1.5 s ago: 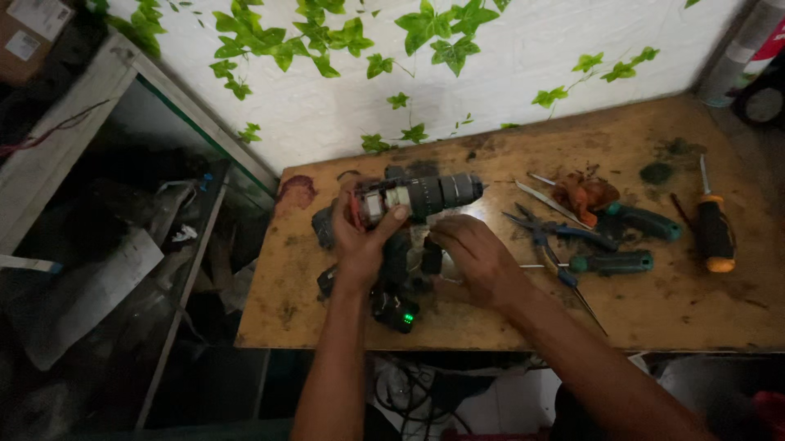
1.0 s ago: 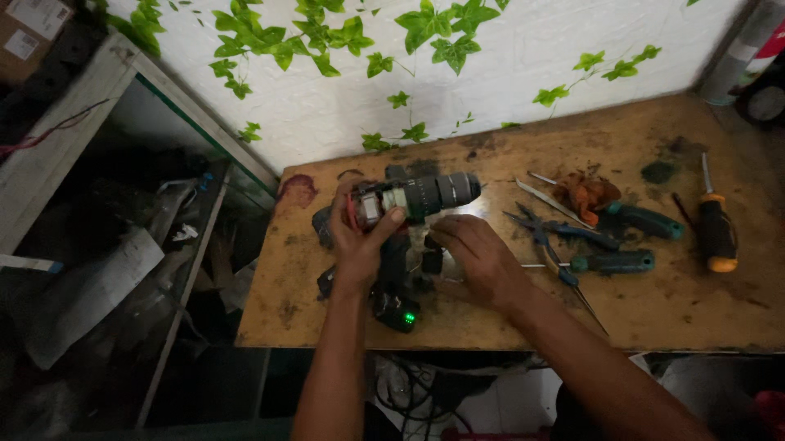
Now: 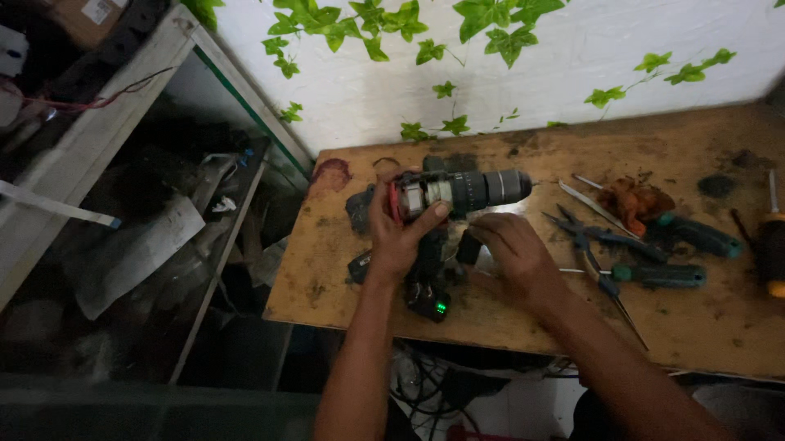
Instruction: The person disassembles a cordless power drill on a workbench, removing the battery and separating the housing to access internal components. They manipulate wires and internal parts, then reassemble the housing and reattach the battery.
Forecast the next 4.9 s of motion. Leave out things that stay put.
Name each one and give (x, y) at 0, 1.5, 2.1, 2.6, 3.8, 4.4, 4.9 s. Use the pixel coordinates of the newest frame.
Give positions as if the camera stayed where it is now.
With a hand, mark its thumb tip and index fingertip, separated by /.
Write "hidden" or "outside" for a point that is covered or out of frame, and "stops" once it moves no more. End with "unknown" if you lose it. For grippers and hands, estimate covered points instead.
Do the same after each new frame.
left hand: (451, 205)/(420, 170) (445, 209)/(411, 173) (444, 205)/(412, 172) (441, 208)/(407, 171) (425, 197)/(411, 172) (418, 197)/(405, 174) (429, 200)/(404, 169)

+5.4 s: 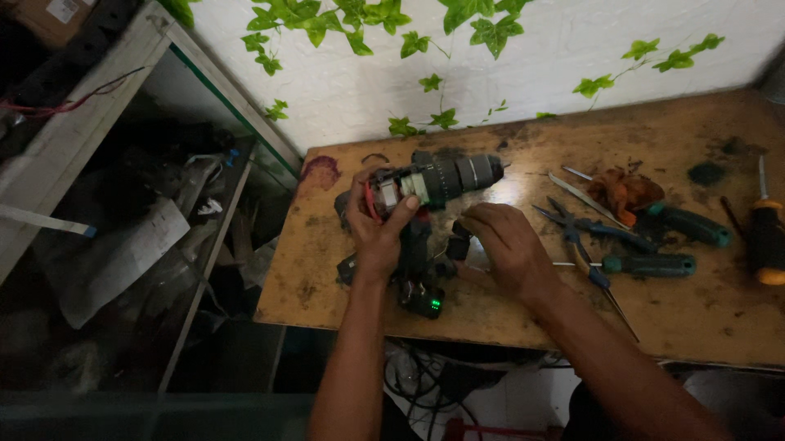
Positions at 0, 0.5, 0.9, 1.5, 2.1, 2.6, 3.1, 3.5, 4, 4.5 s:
small black wired trigger switch: (457, 243) (462, 239) (465, 238) (467, 243) (464, 245) (465, 247) (464, 245) (464, 244) (448, 264) (448, 264)
right hand: (445, 263)/(461, 221) (453, 259)/(467, 213) (454, 261)/(467, 211) (453, 267)/(467, 222) (457, 262)/(464, 227) (454, 265)/(463, 225) (457, 263)/(463, 226) (458, 263)/(464, 225) (461, 266)/(454, 218) (464, 248)/(459, 230)

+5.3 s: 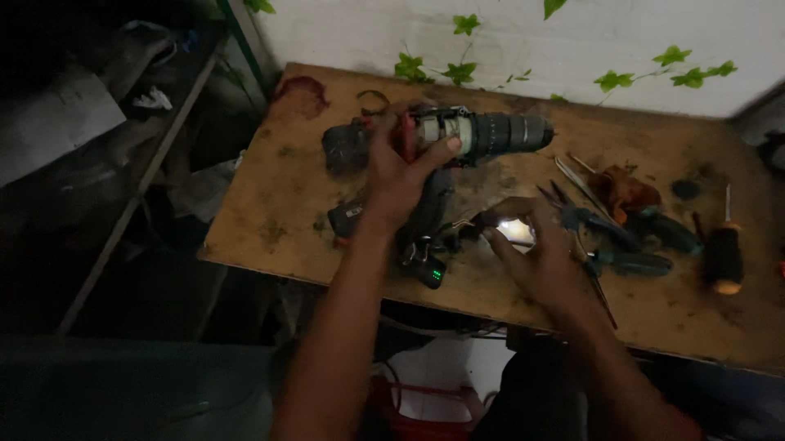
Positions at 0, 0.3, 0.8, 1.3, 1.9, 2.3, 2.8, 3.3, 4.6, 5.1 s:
small black wired trigger switch: (478, 225) (491, 227) (491, 237) (489, 232) (477, 244) (492, 250) (491, 246) stops
right hand: (486, 231)/(493, 213) (497, 235)/(499, 213) (484, 247)/(534, 214) (518, 230)/(527, 208) (504, 250)/(500, 241) (478, 258)/(499, 225) (492, 265)/(473, 221) (474, 258)/(470, 223) (491, 255)/(478, 216) (495, 261)/(476, 216)

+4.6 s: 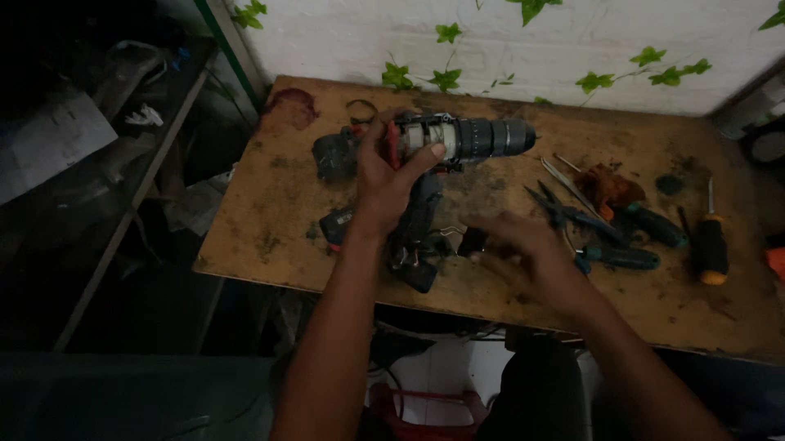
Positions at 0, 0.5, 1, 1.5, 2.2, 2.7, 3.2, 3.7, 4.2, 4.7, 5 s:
left hand: (444, 149)/(420, 114) (446, 145)/(423, 112) (457, 138)/(410, 103) (445, 144)/(417, 108) (444, 143)/(414, 101) (437, 136)/(419, 103) stops
right hand: (479, 254)/(465, 217) (484, 261)/(463, 217) (474, 282)/(456, 228) (462, 261)/(467, 217) (464, 258)/(473, 216) (462, 268)/(471, 218) (458, 266)/(470, 220) (460, 264)/(467, 216) (465, 265)/(470, 218) (457, 268)/(467, 216) (457, 266)/(467, 215)

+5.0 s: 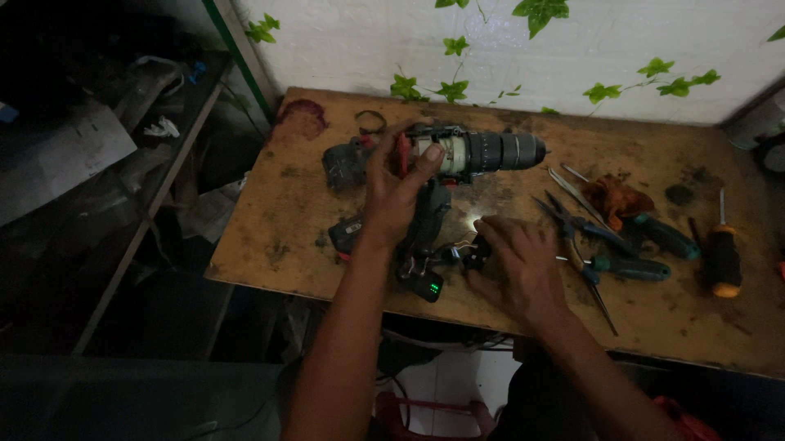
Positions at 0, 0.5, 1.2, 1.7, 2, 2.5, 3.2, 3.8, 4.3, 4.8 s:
cordless drill with open housing: (448, 170) (447, 170) (447, 169) (443, 172) (437, 171) (427, 173) (424, 176) (440, 174) (464, 165) (474, 186)
small black wired trigger switch: (477, 252) (476, 252) (478, 252) (475, 252) (475, 252) (479, 256) (484, 254) (480, 239) (483, 228) (487, 235)
left hand: (441, 146)/(431, 118) (440, 146)/(428, 117) (444, 146)/(431, 116) (427, 137)/(412, 116) (415, 137)/(408, 116) (404, 126)/(393, 121) (383, 134)/(402, 135) (417, 131)/(409, 118) (467, 121)/(444, 126) (508, 146)/(467, 147)
right hand: (463, 274)/(474, 224) (471, 274)/(477, 223) (469, 271)/(475, 227) (466, 268)/(475, 220) (465, 273)/(476, 222) (475, 264)/(482, 230) (486, 257)/(485, 234) (495, 248)/(493, 221) (489, 255)/(487, 207) (490, 247)/(494, 215)

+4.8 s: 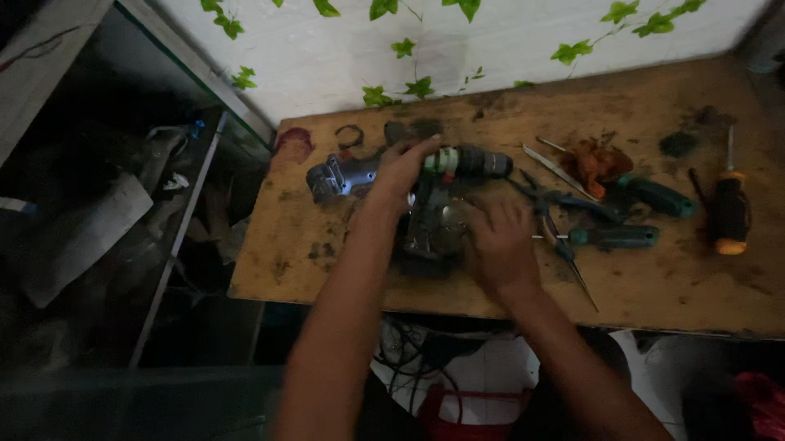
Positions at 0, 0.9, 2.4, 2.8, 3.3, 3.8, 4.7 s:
small black wired trigger switch: (455, 225) (467, 235) hidden hidden hidden hidden hidden
black battery pack with orange latch: (322, 246) (322, 246) (370, 247) (366, 247) (360, 247) (359, 247) (376, 245)
left hand: (455, 135)/(432, 142) (434, 146)/(421, 150) (387, 271)/(353, 219) (386, 271)/(350, 220) (381, 266)/(340, 221) (388, 261)/(346, 226) (392, 270)/(357, 228)
right hand: (469, 235)/(461, 204) (475, 231)/(471, 211) (419, 234)/(414, 218) (421, 229)/(415, 214) (434, 243)/(436, 236) (370, 269)/(381, 232) (388, 235)/(390, 213)

